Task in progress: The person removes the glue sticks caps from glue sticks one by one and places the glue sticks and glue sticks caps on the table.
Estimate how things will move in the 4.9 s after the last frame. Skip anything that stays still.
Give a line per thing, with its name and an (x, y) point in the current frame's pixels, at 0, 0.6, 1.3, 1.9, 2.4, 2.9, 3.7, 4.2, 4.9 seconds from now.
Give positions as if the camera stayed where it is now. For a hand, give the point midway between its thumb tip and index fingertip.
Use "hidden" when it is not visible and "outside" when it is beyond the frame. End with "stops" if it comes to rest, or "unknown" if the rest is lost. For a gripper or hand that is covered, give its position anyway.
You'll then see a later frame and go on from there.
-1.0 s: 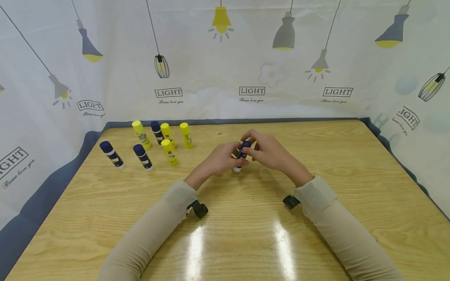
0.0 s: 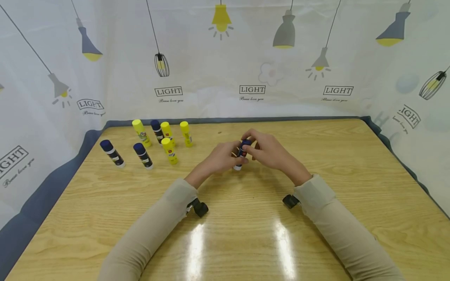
dark blue glue stick: (240, 159) (240, 159) (240, 158) (239, 158) (237, 157) (234, 157) (231, 154) (229, 149) (233, 150)
dark blue glue stick cap: (246, 144) (246, 144) (246, 144) (247, 145) (241, 145) (235, 147) (231, 145) (227, 138) (237, 140)
left hand: (247, 155) (247, 156) (247, 155) (247, 155) (244, 156) (241, 161) (238, 158) (232, 152) (239, 152)

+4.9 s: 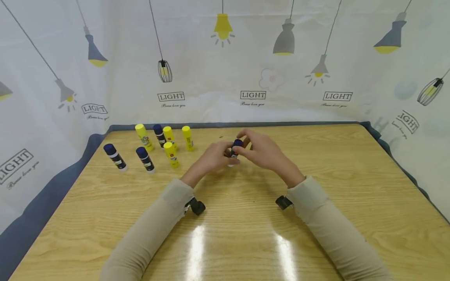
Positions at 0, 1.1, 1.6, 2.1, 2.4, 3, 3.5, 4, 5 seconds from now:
dark blue glue stick: (234, 154) (237, 155) (237, 155) (238, 155) (238, 155) (236, 150) (231, 143) stops
dark blue glue stick cap: (238, 144) (243, 144) (244, 144) (246, 143) (245, 144) (250, 136) (260, 131) (263, 127) (287, 131)
left hand: (240, 156) (242, 157) (241, 158) (242, 158) (242, 159) (239, 153) (236, 144) (237, 141) (216, 149)
right hand: (236, 144) (239, 144) (239, 144) (239, 145) (239, 146) (245, 138) (253, 131) (260, 128) (283, 130)

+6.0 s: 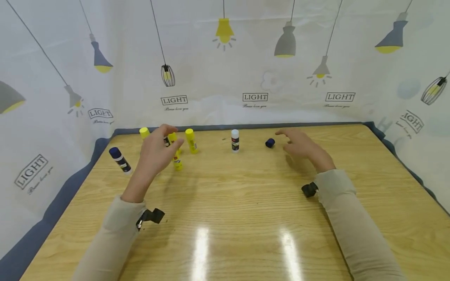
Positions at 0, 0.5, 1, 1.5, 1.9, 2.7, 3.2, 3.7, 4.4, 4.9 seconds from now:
dark blue glue stick cap: (270, 143) (250, 135) hidden hidden hidden (297, 143) stops
yellow glue stick: (177, 162) (177, 162) (177, 162) (177, 162) (177, 162) (181, 162) (183, 162) (186, 161) (207, 159) (241, 156)
yellow glue stick cap: (173, 149) (173, 149) (173, 149) (173, 149) (173, 149) (177, 150) (179, 151) (183, 149) (209, 145) (248, 148)
left hand: (183, 135) (177, 129) (180, 134) (185, 144) (186, 147) (186, 149) (187, 156) (193, 156) (214, 157) (245, 161)
right hand: (277, 139) (248, 141) (248, 136) (254, 136) (265, 136) (291, 145) (291, 142) (290, 135) (265, 143) (251, 148)

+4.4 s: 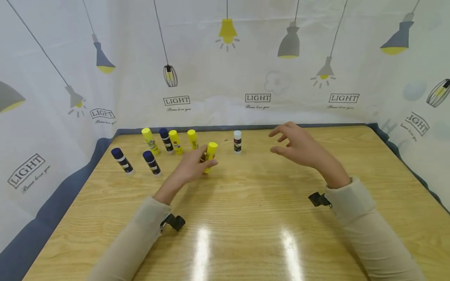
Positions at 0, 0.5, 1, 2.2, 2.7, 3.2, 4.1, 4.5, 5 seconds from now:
yellow glue stick: (210, 160) (244, 158) (252, 159) (253, 156) (265, 141) stops
yellow glue stick cap: (212, 147) (252, 150) (261, 154) (278, 140) (288, 142) (289, 141) (306, 134) (310, 135) (318, 136)
left hand: (216, 158) (248, 163) (254, 165) (257, 160) (267, 142) (264, 136) (256, 157) (211, 131) (199, 128)
right hand: (269, 144) (254, 149) (255, 151) (271, 144) (281, 145) (282, 145) (298, 136) (302, 135) (310, 137)

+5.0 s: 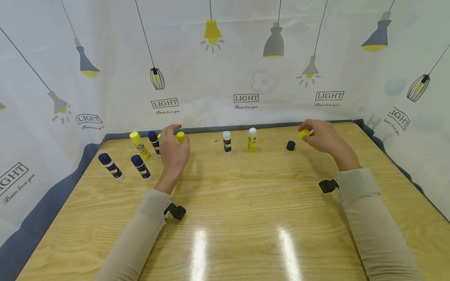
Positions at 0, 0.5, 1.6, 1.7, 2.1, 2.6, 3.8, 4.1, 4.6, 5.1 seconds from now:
yellow glue stick cap: (304, 134) (308, 142) (309, 144) stops
yellow glue stick: (184, 146) (183, 146) (185, 146) (185, 146) (189, 147) (201, 146) (240, 168) (240, 169) (239, 168) (240, 165)
yellow glue stick cap: (181, 136) (180, 136) (183, 137) (183, 137) (188, 137) (203, 137) (250, 162) stops
left hand: (187, 130) (188, 132) (188, 142) (189, 143) (193, 143) (205, 144) (242, 170) stops
right hand: (298, 135) (304, 141) (305, 140) (304, 138) (297, 134) (280, 136) (245, 156) (245, 164) stops

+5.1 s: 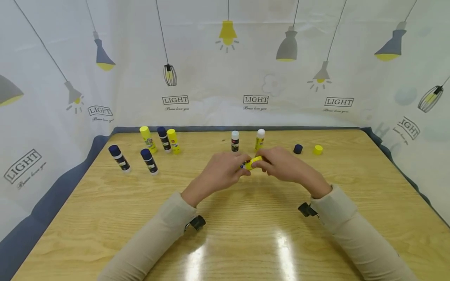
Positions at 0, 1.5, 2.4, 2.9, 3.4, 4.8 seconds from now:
yellow glue stick: (249, 165) (247, 165) (240, 157) stops
yellow glue stick cap: (258, 160) (262, 154) (283, 142) (291, 141) (301, 148) (306, 162)
left hand: (250, 167) (246, 168) (243, 155) (242, 154) (241, 159) (213, 128)
right hand: (253, 165) (257, 157) (279, 144) (286, 142) (295, 147) (300, 160)

